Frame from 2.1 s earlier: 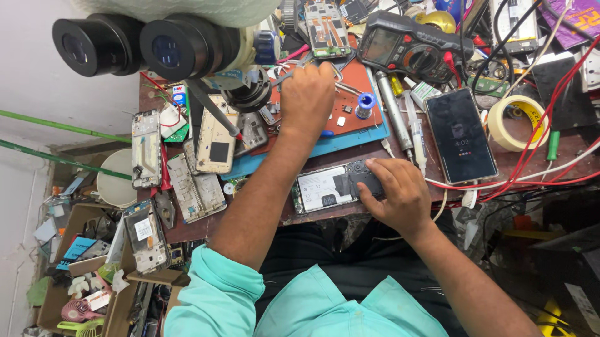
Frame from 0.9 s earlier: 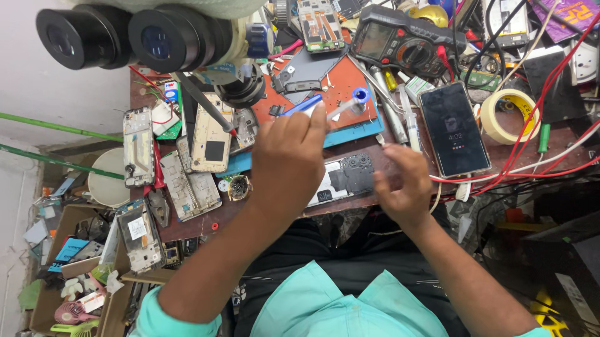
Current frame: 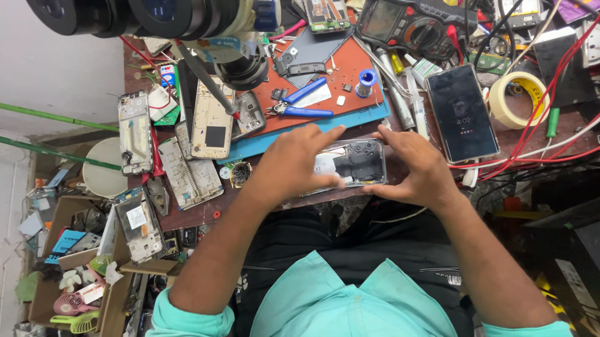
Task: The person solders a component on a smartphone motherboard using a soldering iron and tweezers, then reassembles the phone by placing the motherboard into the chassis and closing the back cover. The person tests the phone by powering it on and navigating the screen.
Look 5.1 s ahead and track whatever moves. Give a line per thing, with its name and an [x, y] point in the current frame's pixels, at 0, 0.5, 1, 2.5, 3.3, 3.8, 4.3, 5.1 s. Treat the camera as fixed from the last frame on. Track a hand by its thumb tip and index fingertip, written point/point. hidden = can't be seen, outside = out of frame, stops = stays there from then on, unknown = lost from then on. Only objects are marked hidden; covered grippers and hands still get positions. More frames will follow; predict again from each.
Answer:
opened smartphone body: [339, 167] [339, 167] [339, 167] [339, 167] [354, 160] [350, 157] stops
silver phone chassis frame: [337, 165] [321, 148] [322, 149] [328, 138] [355, 151] [351, 144] stops
black motherboard cover: [365, 161] [365, 161] [351, 158] [392, 154] [397, 126] [400, 106] stops
left hand: [340, 190]/[339, 131] [319, 185]/[307, 129] [321, 185]/[307, 138] [331, 178]/[308, 130] [354, 190]/[343, 140] [349, 183]/[339, 130] stops
right hand: [368, 189]/[379, 126] [366, 169]/[370, 149] [343, 173]/[341, 155] [389, 140]/[392, 121] [375, 141]/[375, 132] [366, 144]/[363, 136] [364, 148]/[362, 136] [357, 159]/[360, 137]

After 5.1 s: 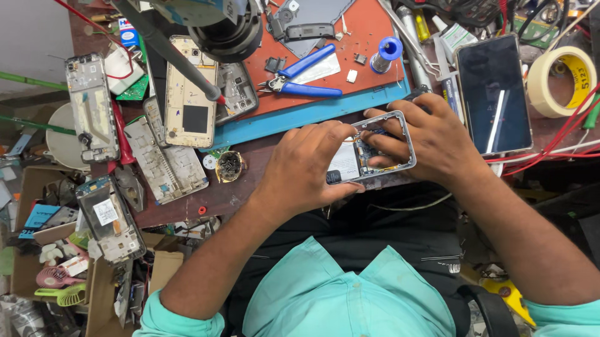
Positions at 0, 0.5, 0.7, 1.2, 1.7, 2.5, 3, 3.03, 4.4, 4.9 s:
opened smartphone body: [358, 157] [358, 162] [358, 164] [354, 162] [354, 162] [353, 165] [353, 165] [353, 165] [348, 160] [347, 166]
silver phone chassis frame: [364, 150] [364, 153] [364, 154] [361, 153] [360, 153] [357, 158] [357, 157] [357, 157] [348, 158] [346, 163]
black motherboard cover: [417, 94] [417, 94] [417, 94] [419, 122] [397, 144] [377, 152] [374, 151] [375, 151] [375, 152] [375, 156]
left hand: [358, 192]/[353, 129] [360, 194]/[355, 133] [361, 197]/[355, 134] [359, 196]/[348, 126] [357, 197]/[348, 126] [356, 202]/[357, 128] [353, 198]/[361, 128] [353, 198]/[361, 127] [344, 210]/[327, 131] [343, 214]/[324, 140]
right hand: [368, 159]/[372, 133] [361, 160]/[372, 142] [372, 159]/[376, 138] [429, 147]/[418, 98] [408, 174]/[409, 125] [381, 180]/[371, 138] [382, 180]/[371, 146] [382, 179]/[371, 146] [379, 181]/[383, 118] [372, 201]/[379, 142]

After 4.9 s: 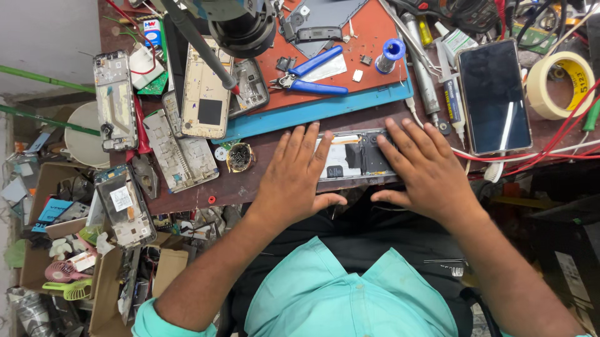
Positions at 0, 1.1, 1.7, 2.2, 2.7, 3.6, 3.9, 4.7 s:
opened smartphone body: [349, 156] [371, 153] [364, 152] [359, 148] [369, 145] [357, 147] [363, 146] [358, 156]
silver phone chassis frame: [349, 155] [371, 154] [363, 150] [358, 148] [368, 144] [357, 143] [363, 142] [359, 151]
left hand: [344, 205]/[327, 132] [370, 164]/[364, 149] [367, 159]/[374, 133] [369, 165]/[378, 143] [354, 145]/[356, 136] [338, 152]/[346, 132] [348, 148]/[354, 132] [332, 168]/[350, 144]
right hand: [373, 194]/[380, 136] [394, 159]/[399, 147] [384, 157]/[387, 144] [397, 164]/[384, 152] [388, 152]/[392, 140] [387, 150]/[392, 140] [372, 152]/[378, 139] [369, 163]/[375, 136]

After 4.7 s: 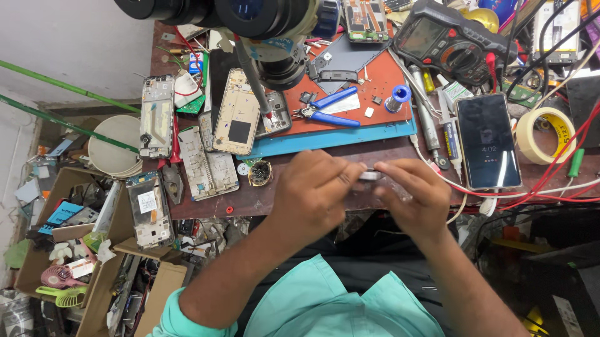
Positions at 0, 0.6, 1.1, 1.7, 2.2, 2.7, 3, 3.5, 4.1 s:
opened smartphone body: [367, 178] [401, 185] [383, 169] [391, 162] [401, 161] [363, 165] [364, 173] [347, 171] [340, 168]
silver phone chassis frame: [367, 175] [402, 183] [384, 165] [393, 157] [402, 158] [363, 163] [364, 173] [347, 170] [340, 167]
left hand: [344, 187]/[361, 167] [388, 192]/[396, 173] [360, 172]/[373, 146] [373, 166]/[377, 143] [367, 159]/[387, 142] [350, 173]/[359, 159] [361, 179]/[364, 166] [335, 175]/[330, 169] [325, 175]/[321, 157]
right hand: [375, 187]/[382, 163] [400, 185]/[407, 172] [394, 174]/[403, 165] [404, 167]/[412, 159] [403, 168]/[412, 160] [391, 174]/[401, 146] [378, 175]/[374, 164] [364, 178]/[366, 163] [359, 170]/[362, 161]

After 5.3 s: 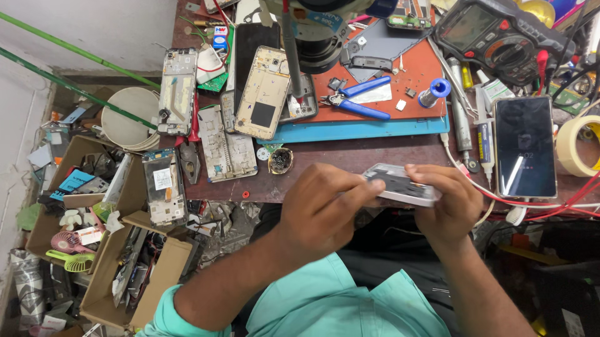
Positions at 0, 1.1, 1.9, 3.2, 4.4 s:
opened smartphone body: [398, 185] [404, 206] [410, 150] [404, 219] [400, 237]
silver phone chassis frame: [401, 191] [407, 215] [410, 150] [407, 266] [386, 262]
black motherboard cover: [405, 185] hidden [368, 183] hidden hidden
left hand: [354, 199]/[379, 182] [370, 205]/[370, 199] [349, 175]/[356, 161] [386, 241]/[388, 241] [359, 238]/[365, 228]
right hand: [413, 182]/[417, 175] [407, 199]/[415, 193] [481, 175]/[515, 128] [417, 293]/[432, 250] [409, 288]/[427, 252]

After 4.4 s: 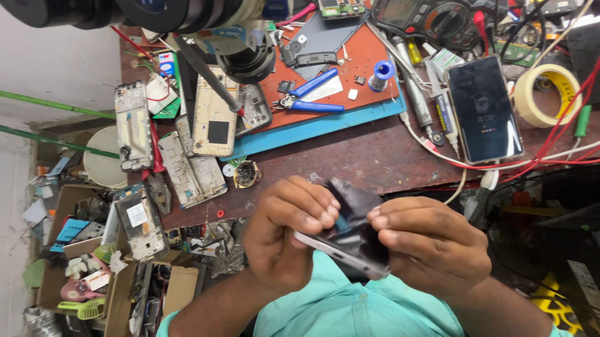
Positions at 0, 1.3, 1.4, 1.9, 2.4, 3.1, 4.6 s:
opened smartphone body: [352, 227] [364, 230] [374, 228] [362, 250] [356, 267] [399, 234] [319, 223]
silver phone chassis frame: [341, 255] [366, 278] [375, 275] [392, 320] [341, 300] [390, 284] [319, 248]
left hand: [306, 236]/[315, 225] [381, 291]/[380, 263] [383, 283]/[387, 256] [394, 304]/[392, 291] [347, 304]/[336, 280] [350, 282]/[345, 261] [223, 239]/[233, 215]
right hand: [372, 275]/[384, 235] [362, 270]/[378, 251] [374, 269]/[390, 249] [404, 287]/[406, 277] [374, 256]/[375, 238] [397, 262]/[411, 255] [361, 266]/[379, 222]

